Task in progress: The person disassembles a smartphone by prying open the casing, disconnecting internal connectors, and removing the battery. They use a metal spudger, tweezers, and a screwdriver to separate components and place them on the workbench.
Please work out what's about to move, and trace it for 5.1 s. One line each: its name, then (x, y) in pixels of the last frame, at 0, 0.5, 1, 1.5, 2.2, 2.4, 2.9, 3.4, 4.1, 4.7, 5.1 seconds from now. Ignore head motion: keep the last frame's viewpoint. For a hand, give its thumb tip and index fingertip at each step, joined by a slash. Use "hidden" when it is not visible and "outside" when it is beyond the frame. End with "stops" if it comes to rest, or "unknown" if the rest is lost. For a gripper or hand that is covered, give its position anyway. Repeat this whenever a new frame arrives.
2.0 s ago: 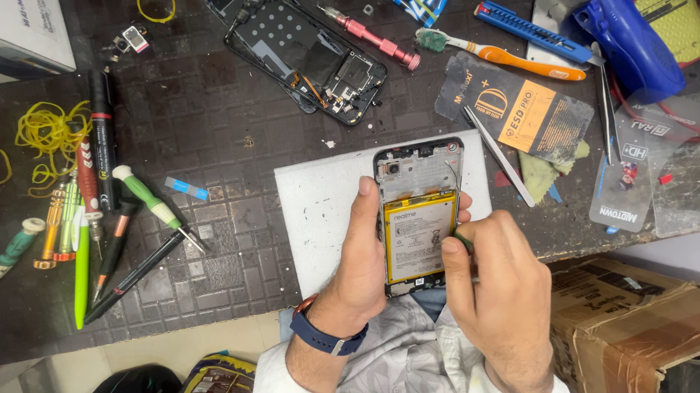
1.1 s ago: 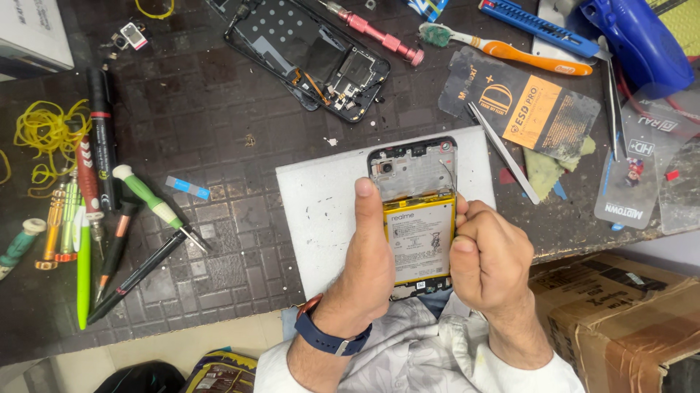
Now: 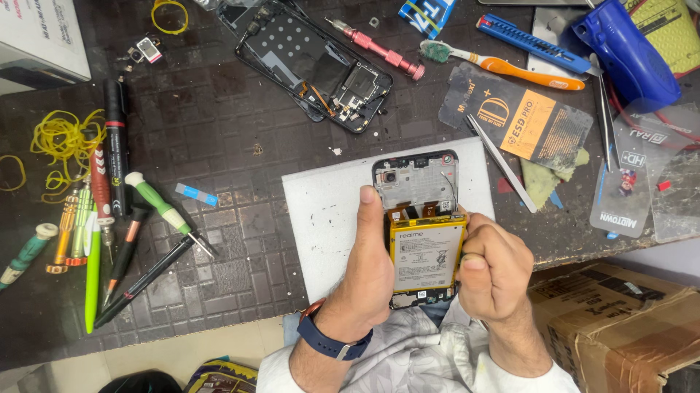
opened smartphone chassis: (418, 228) (421, 223) (420, 216) (416, 218) (421, 226) (421, 227) (421, 226) (416, 224) (417, 227) (409, 234) (412, 249)
yellow-edged phone battery: (425, 255) (430, 257) (441, 259) (448, 260) (541, 226) (534, 226) (526, 206) (525, 188) (313, 18) (311, 43) (326, 53)
left hand: (366, 194)/(433, 191) (367, 189)/(454, 203) (366, 186)/(452, 196) (366, 184)/(450, 193) (364, 185)/(464, 214) (365, 184)/(465, 213) (366, 184)/(463, 211) (362, 181)/(458, 210) (363, 180)/(462, 212) (354, 191)/(448, 216) (356, 205)/(452, 233)
right hand: (469, 253)/(471, 260) (478, 257)/(475, 265) (499, 278)/(485, 274) (510, 282)/(494, 274) (597, 240)/(553, 248) (597, 231)/(554, 238) (588, 221)/(561, 218) (598, 188)/(559, 197) (375, 17)/(387, 6) (369, 40)/(381, 31) (386, 75)/(407, 72)

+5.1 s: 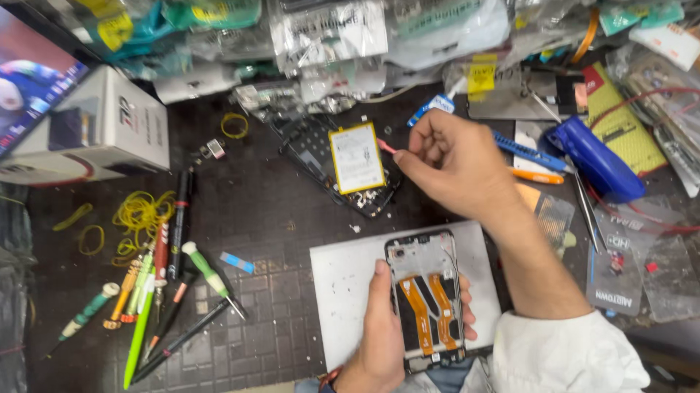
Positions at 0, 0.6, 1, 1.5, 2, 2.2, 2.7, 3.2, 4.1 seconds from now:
opened smartphone chassis: (427, 300) (421, 284) (420, 285) (421, 284) (417, 281) (416, 280) stops
left hand: (377, 261)/(461, 287) (369, 244)/(454, 267) (369, 243)/(452, 259) (369, 243)/(449, 255) (369, 243)/(440, 257) (370, 248)/(422, 242) (370, 242)/(452, 253) stops
right hand: (399, 160)/(415, 157) (417, 273)/(407, 246) (407, 269)/(411, 252) (408, 268)/(406, 253) (428, 286)/(431, 272) (455, 301)/(453, 290) (506, 329)/(487, 326) (441, 261)/(428, 245) (514, 332)/(518, 317)

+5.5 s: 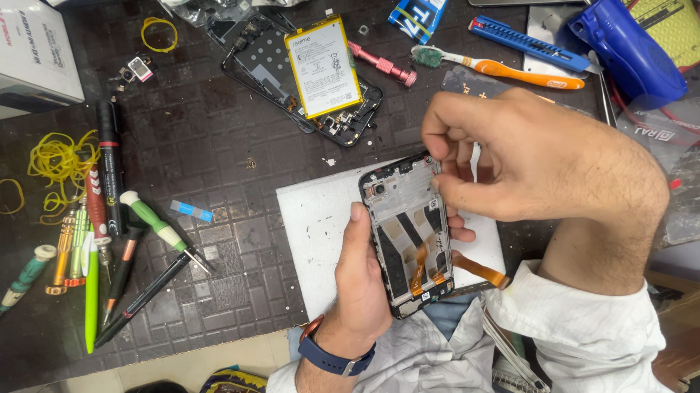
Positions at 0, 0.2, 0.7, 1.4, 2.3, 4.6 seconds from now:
opened smartphone chassis: (407, 235) (407, 235) (410, 239) (424, 249) (394, 237) (389, 239)
left hand: (352, 203)/(442, 195) (351, 203)/(441, 195) (363, 214)/(446, 199) (409, 243)/(425, 190) (343, 205)/(430, 191) (334, 202)/(423, 193)
right hand: (440, 190)/(445, 150) (438, 188)/(443, 147) (443, 193)/(444, 151) (425, 192)/(413, 154) (471, 198)/(434, 164) outside/(699, 178)

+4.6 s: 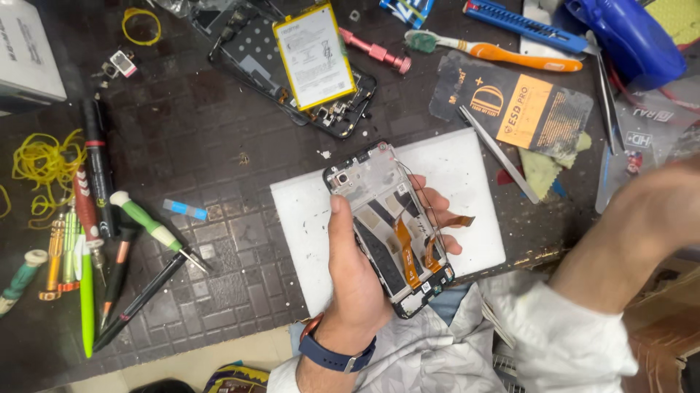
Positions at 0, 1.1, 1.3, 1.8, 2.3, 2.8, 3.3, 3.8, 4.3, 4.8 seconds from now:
opened smartphone chassis: (388, 229) (396, 214) (399, 213) (398, 210) (396, 209) (397, 212) (398, 213) (398, 215) (398, 219) (385, 217)
pink precision screwdriver: (370, 49) (370, 49) (370, 49) (383, 63) (513, 9) outside (576, 10) (581, 106) (495, 126) (496, 118)
left hand: (331, 193)/(422, 181) (341, 191)/(431, 167) (340, 190)/(433, 167) (338, 184)/(433, 165) (335, 183)/(432, 162) (339, 186)/(432, 164) (341, 186)/(435, 168) (346, 195)/(428, 167) (348, 198)/(408, 151) (327, 198)/(387, 141)
right hand: outside/(698, 158) (437, 75)/(449, 38) (411, 74)/(418, 49) (411, 78)/(427, 71) outside outside outside (531, 122)/(665, 61) (499, 116)/(551, 98) (522, 109)/(547, 107)

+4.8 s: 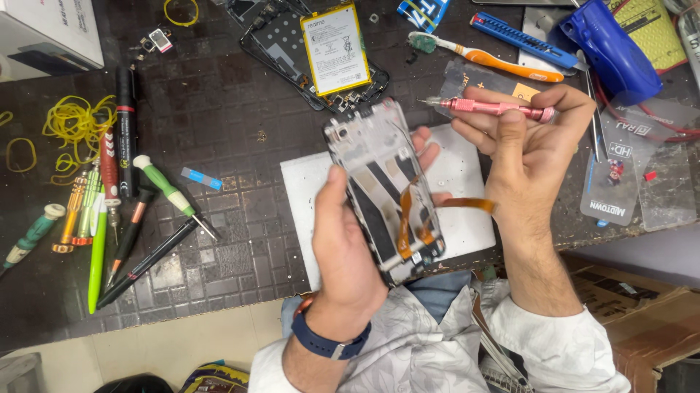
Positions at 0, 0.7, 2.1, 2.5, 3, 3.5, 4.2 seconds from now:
opened smartphone chassis: (385, 191) (376, 146) (347, 142) (375, 205) (386, 214) (395, 211) (379, 216)
pink precision screwdriver: (490, 108) (476, 115) (538, 114) (535, 114) (529, 115) (524, 116) (515, 118)
left hand: (334, 167)/(391, 123) (331, 114)/(386, 83) (288, 123)/(365, 83) (336, 211)/(358, 161) (354, 253)/(339, 201) (376, 252)/(337, 223) (386, 263)/(309, 242)
right hand: (514, 104)/(536, 103) (501, 111)/(521, 113) (538, 107)/(596, 89) (538, 109)/(597, 90) (532, 111)/(584, 93) (525, 111)/(578, 90) (519, 111)/(568, 89)

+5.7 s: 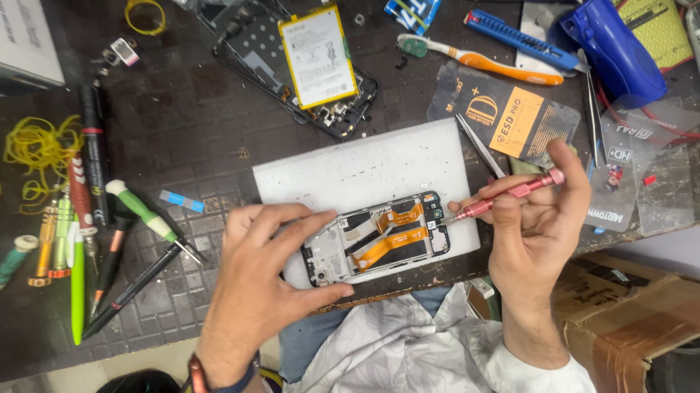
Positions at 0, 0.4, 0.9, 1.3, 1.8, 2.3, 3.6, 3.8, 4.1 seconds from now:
pink precision screwdriver: (503, 198) (532, 241) (501, 257) (501, 261) (486, 264) (477, 269) (466, 282) (469, 278) (478, 264)
right hand: (508, 190)/(559, 154) (523, 249)/(614, 208) (488, 279)/(568, 246) (487, 280)/(562, 257) (467, 279)/(504, 281) (465, 275)/(480, 264) (467, 318)/(501, 301) (473, 280)/(482, 279) (475, 276)/(490, 255)

